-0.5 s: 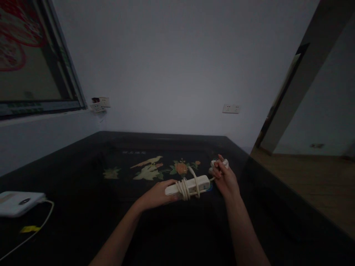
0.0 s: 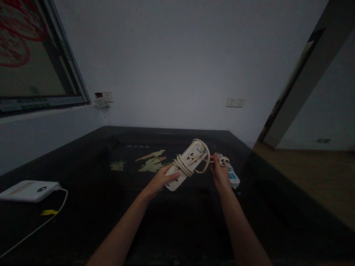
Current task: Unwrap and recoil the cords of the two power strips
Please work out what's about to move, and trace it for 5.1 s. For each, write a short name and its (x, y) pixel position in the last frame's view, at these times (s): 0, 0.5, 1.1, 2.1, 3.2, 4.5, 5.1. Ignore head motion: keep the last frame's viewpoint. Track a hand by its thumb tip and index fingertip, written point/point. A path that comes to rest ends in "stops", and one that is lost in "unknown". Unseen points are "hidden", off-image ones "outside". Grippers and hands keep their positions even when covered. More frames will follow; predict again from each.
cream power strip with beige cord: (186, 166) (179, 159) (192, 185) (175, 154) (181, 169) (177, 168) (170, 155)
left hand: (181, 174)/(182, 169) (176, 168)/(177, 164) (181, 190)/(188, 177) (172, 163)/(170, 156) (176, 171)/(175, 167) (167, 175)/(171, 169) (166, 159)/(167, 156)
right hand: (213, 154)/(212, 158) (242, 155)/(228, 156) (204, 161)/(203, 162) (182, 172)/(184, 176) (231, 152)/(228, 158) (285, 171)/(281, 166) (292, 152)/(282, 155)

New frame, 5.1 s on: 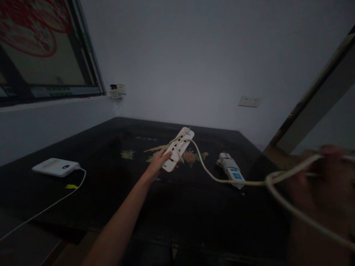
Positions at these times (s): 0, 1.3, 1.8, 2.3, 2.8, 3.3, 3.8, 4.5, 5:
cream power strip with beige cord: (178, 149) (170, 158) (166, 161) (164, 158) (165, 164) (163, 163) (162, 158) (179, 162) (181, 168)
left hand: (174, 152)/(174, 150) (169, 164)/(167, 157) (167, 170)/(166, 163) (164, 166)/(164, 162) (162, 171)/(164, 166) (162, 171)/(162, 166) (158, 168)/(161, 163) (176, 176)/(169, 163) (181, 183)/(172, 169)
right hand: (308, 156)/(296, 158) (194, 172)/(184, 169) (185, 174)/(185, 173) (191, 179)/(183, 174) (191, 178)/(193, 178) (224, 156)/(226, 155) (192, 187)/(188, 186) (194, 188)/(190, 184) (200, 188)/(190, 172)

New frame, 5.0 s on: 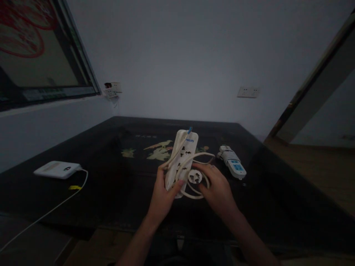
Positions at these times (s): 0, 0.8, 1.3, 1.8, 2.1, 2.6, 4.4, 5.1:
cream power strip with beige cord: (181, 163) (155, 166) (139, 162) (175, 165) (176, 168) (170, 163) (182, 170) (191, 189)
left hand: (182, 178)/(172, 164) (156, 176)/(150, 168) (141, 173)/(133, 165) (169, 173)/(167, 168) (167, 171)/(165, 175) (156, 164)/(157, 166) (165, 157)/(166, 162) (172, 166)/(174, 169)

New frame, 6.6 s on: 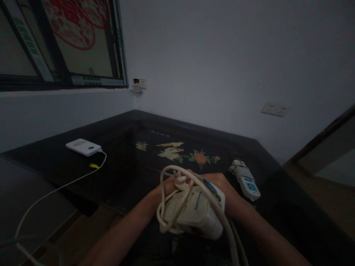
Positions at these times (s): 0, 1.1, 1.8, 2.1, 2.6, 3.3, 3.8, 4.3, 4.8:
cream power strip with beige cord: (193, 209) (188, 182) (195, 187) (197, 193) (191, 194) (190, 176) (187, 179) (196, 189) (189, 185)
left hand: (194, 176)/(194, 184) (180, 172)/(181, 169) (183, 178)/(180, 174) (183, 186)/(183, 183) (178, 187)/(177, 184) (174, 174)/(172, 173) (172, 178)/(170, 175) (180, 181)/(178, 182) (175, 177)/(174, 179)
right hand: (195, 186)/(197, 192) (183, 181)/(180, 175) (186, 159)/(183, 158) (216, 107)/(204, 120) (280, 87)/(261, 102) (229, 163)/(225, 162) (238, 162)/(233, 165) (220, 174)/(217, 173) (209, 186)/(209, 188)

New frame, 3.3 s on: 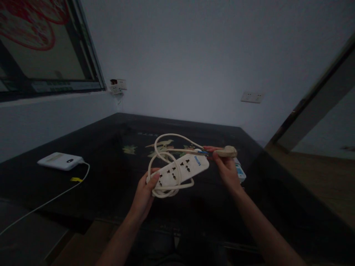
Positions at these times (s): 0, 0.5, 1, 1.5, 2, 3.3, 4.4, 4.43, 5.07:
cream power strip with beige cord: (179, 171) (176, 174) (185, 183) (178, 180) (175, 173) (174, 171) (154, 146) (152, 145) (139, 143)
left hand: (162, 172)/(161, 172) (162, 176)/(160, 174) (169, 179)/(168, 179) (163, 175)/(164, 177) (159, 172)/(160, 174) (158, 169)/(159, 171) (143, 151)/(146, 149) (142, 150)/(146, 148) (133, 143)/(134, 144)
right hand: (213, 153)/(209, 152) (221, 150)/(217, 154) (204, 164)/(202, 164) (196, 178)/(197, 180) (198, 184)/(193, 183) (196, 189)/(191, 188) (186, 169)/(182, 169) (185, 169)/(181, 170) (189, 178)/(185, 179)

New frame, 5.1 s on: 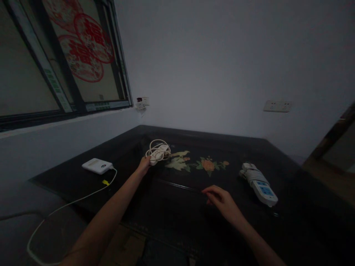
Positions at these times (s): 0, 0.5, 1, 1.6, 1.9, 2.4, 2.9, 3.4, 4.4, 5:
white power strip with blue sockets: (259, 184) (259, 184) (259, 184) (254, 178) (242, 171) (213, 173) (211, 172) (213, 180) (224, 140) (267, 113)
right hand: (207, 193)/(203, 193) (218, 189)/(213, 189) (269, 177)/(271, 172) (252, 186)/(258, 171) (245, 182)/(244, 165) (219, 185)/(214, 166) (217, 185)/(214, 166) (224, 190)/(214, 173) (234, 153)/(231, 128) (254, 147)/(259, 101)

